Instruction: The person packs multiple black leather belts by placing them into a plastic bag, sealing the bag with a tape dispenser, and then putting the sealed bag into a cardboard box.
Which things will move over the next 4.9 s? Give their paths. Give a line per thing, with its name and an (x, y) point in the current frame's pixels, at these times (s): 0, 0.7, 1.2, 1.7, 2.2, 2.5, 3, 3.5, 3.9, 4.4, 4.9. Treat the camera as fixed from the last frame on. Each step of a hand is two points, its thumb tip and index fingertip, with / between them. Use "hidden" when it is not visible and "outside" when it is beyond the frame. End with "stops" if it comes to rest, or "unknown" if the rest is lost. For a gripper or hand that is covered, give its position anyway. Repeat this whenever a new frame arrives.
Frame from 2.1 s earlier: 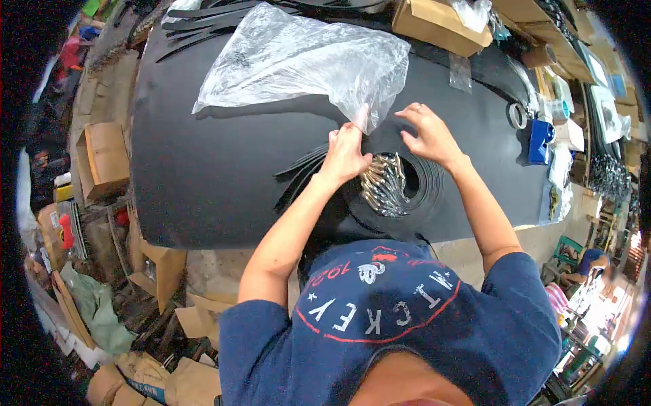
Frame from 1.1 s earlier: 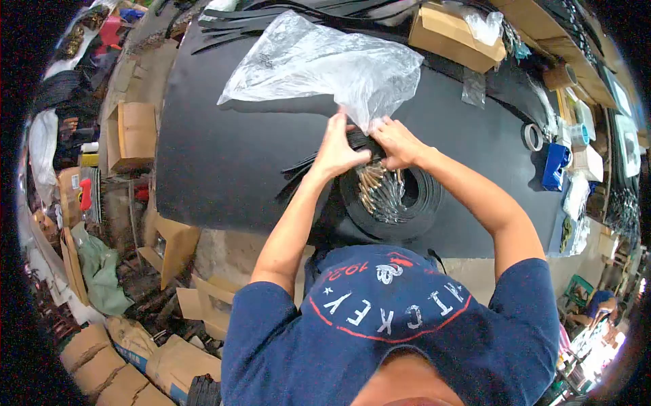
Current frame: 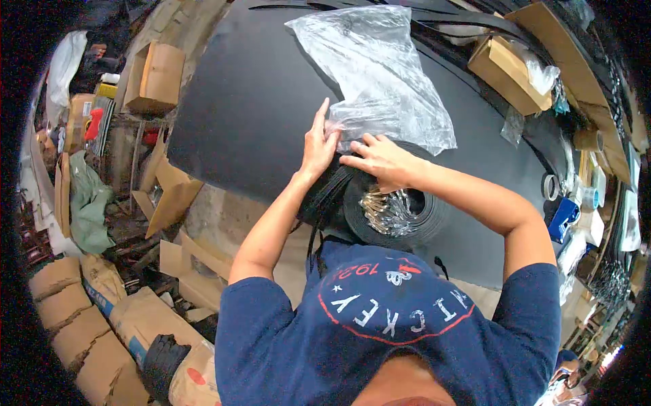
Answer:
coiled bundle of black belts: (392, 206) (384, 169) (382, 172) (382, 168) (384, 169) (384, 170) (378, 173) (378, 171) (381, 170) (383, 169) (379, 154)
clear plastic bag: (371, 76) (357, 70) (362, 57) (307, 89) (303, 73) (295, 65) (291, 46) (354, 113) (369, 149) (364, 133) (366, 71)
left hand: (340, 130)/(324, 99) (286, 175)/(285, 160) (384, 101)/(394, 72) (269, 45)/(267, 41) (337, 108)/(351, 83) (342, 101)/(357, 84) (403, 112)/(405, 105) (405, 103)/(408, 99) (418, 130)/(419, 121) (341, 142)/(334, 131) (317, 134)/(321, 111)
right hand: (380, 188)/(343, 158) (376, 136)/(355, 110) (372, 146)/(352, 110) (372, 144)/(353, 103) (374, 145)/(361, 99) (371, 144)/(362, 99) (359, 153)/(336, 118) (344, 147)/(331, 121) (369, 139)/(368, 110) (381, 126)/(383, 96) (378, 123)/(375, 89)

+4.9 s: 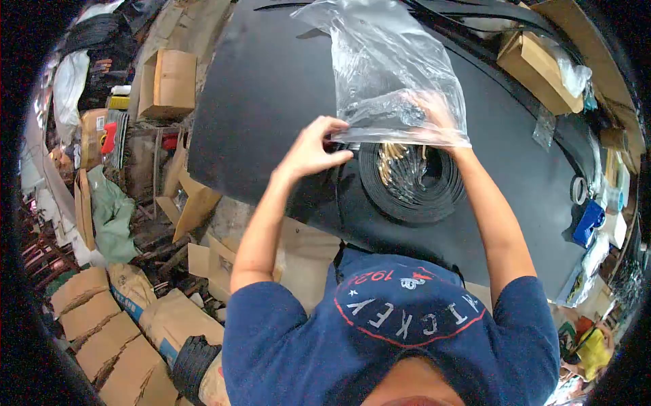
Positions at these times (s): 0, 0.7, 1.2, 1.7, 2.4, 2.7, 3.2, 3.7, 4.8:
coiled bundle of black belts: (410, 165) (407, 151) (387, 122) (389, 120) (365, 122) (364, 124) (376, 104) (379, 106) (393, 148)
clear plastic bag: (392, 73) (376, 81) (351, 80) (347, 75) (392, 128) (386, 126) (390, 141) (389, 143) (420, 171)
left hand: (345, 149)/(347, 124) (338, 170)/(338, 167) (439, 137)/(462, 101) (475, 115)/(471, 114) (369, 194)/(370, 169) (357, 203)/(347, 207) (397, 274)/(396, 263) (373, 247)/(348, 211) (505, 74)/(517, 45)
right hand: (408, 132)/(403, 94) (405, 119)/(403, 83) (400, 89)/(405, 63) (393, 95)/(397, 65) (361, 102)/(353, 67) (369, 97)/(356, 66) (377, 80)/(368, 46) (374, 72)/(370, 47) (369, 105)/(367, 66)

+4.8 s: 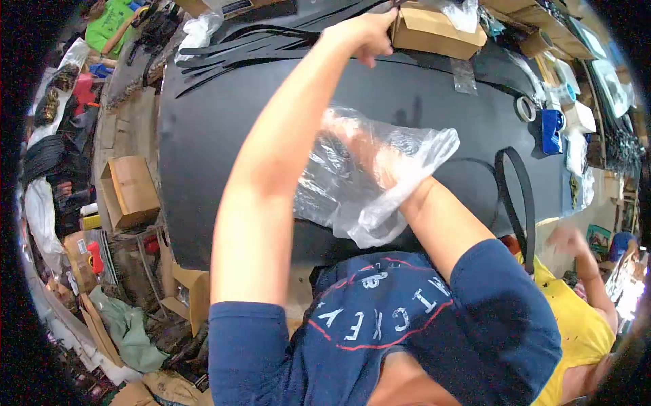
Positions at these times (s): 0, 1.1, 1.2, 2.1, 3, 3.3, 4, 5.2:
coiled bundle of black belts: (334, 167) (313, 162) (314, 163) (320, 162) (324, 166) (319, 167) (327, 162) (322, 166)
clear plastic bag: (366, 175) (354, 176) (355, 180) (357, 176) (359, 172) (356, 182) (356, 176) (339, 177)
left hand: (391, 53)/(392, 21) (299, 122)/(282, 99) (301, 123)/(282, 100) (302, 124)/(285, 107) (309, 125)/(290, 106) (310, 124)/(291, 106) (315, 125)/(294, 106) (316, 125)/(292, 106)
right hand: (297, 141)/(281, 109) (302, 128)/(289, 101) (300, 130)/(289, 102) (302, 133)/(292, 108) (400, 128)/(410, 112) (384, 153)/(386, 144) (404, 230)/(417, 216) (357, 156)/(384, 131)

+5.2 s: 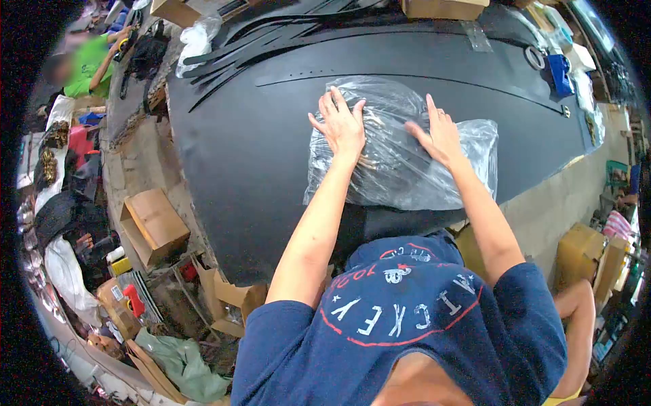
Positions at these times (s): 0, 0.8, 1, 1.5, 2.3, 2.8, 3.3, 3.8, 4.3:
coiled bundle of black belts: (376, 142) (381, 134) (379, 134) (378, 133) (375, 131) (379, 134) (382, 133) (384, 134) (377, 127)
clear plastic bag: (397, 150) (393, 140) (395, 138) (413, 145) (384, 135) (388, 137) (395, 136) (396, 139) (385, 132)
right hand: (409, 126)/(428, 98) (446, 158)/(441, 148) (485, 147)/(481, 140) (404, 189)/(407, 133) (421, 157)/(445, 106) (437, 150)/(438, 120) (433, 153)/(436, 120) (429, 149)/(427, 120) (438, 146)/(433, 137)

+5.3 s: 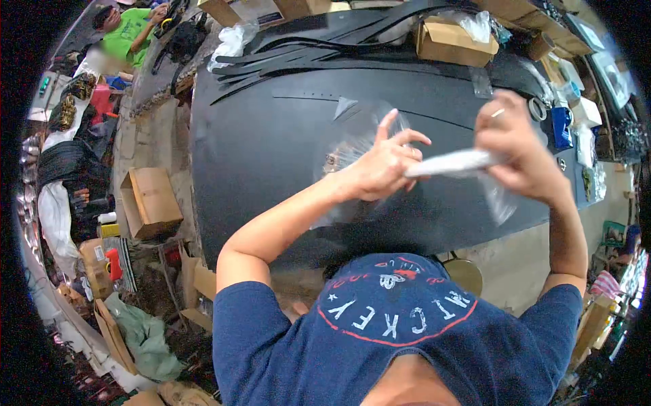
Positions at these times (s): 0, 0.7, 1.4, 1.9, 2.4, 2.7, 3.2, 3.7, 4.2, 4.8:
coiled bundle of black belts: (361, 164) (329, 177) (339, 118) (352, 132) (305, 127) (291, 155) (242, 202) (258, 201) (256, 202) (281, 196)
clear plastic bag: (392, 164) (350, 100) (340, 101) (367, 102) (326, 96) (304, 111) (270, 148) (296, 120) (272, 191) (289, 183)
left hand: (405, 179)/(417, 177) (342, 131)/(349, 125) outside/(268, 54) (379, 7)/(317, 45) (354, 20)/(264, 60) (281, 53)/(223, 98) (252, 150)/(232, 173) (264, 166)/(262, 136) (264, 170)/(282, 162) (269, 190)/(270, 198)
right hand: (487, 168)/(483, 149) (327, 81)/(320, 79) (367, 160)/(397, 125) (407, 152)/(388, 145) (323, 213)/(331, 164) (341, 150)/(318, 147) (355, 277)/(343, 263) (242, 177)/(196, 168) (297, 209)/(294, 215) (315, 176)/(313, 165)

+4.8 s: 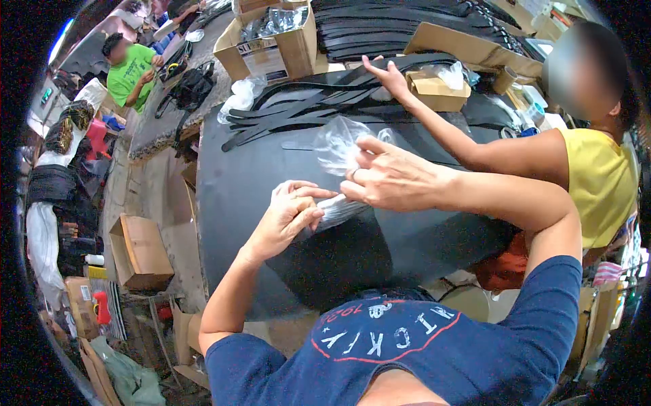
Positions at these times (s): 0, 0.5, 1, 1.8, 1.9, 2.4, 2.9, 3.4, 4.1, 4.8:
coiled bundle of black belts: (331, 215) (342, 220) (347, 227) (365, 235) (361, 233) (432, 214) (456, 331) (329, 340) (272, 313) (230, 309)
clear plastic bag: (338, 203) (347, 220) (361, 218) (366, 228) (361, 225) (431, 209) (456, 331) (321, 333) (263, 311) (226, 303)
left hand: (320, 210)/(316, 221) (334, 248)/(330, 247) (360, 226)/(359, 219) (368, 187)/(366, 185) (363, 178)/(362, 176) (428, 186)/(434, 192) outside/(322, 374) (252, 265)/(252, 261) (137, 207)/(149, 195) (196, 248)/(197, 247)
right hand: (361, 194)/(360, 186) (410, 235)/(415, 223) (440, 224)/(452, 237) (447, 215)/(450, 237) (429, 223)/(435, 236) (386, 246)/(385, 259) (451, 281)/(443, 258) (362, 264)/(363, 265) (218, 214)/(215, 221) (187, 278)/(193, 272)

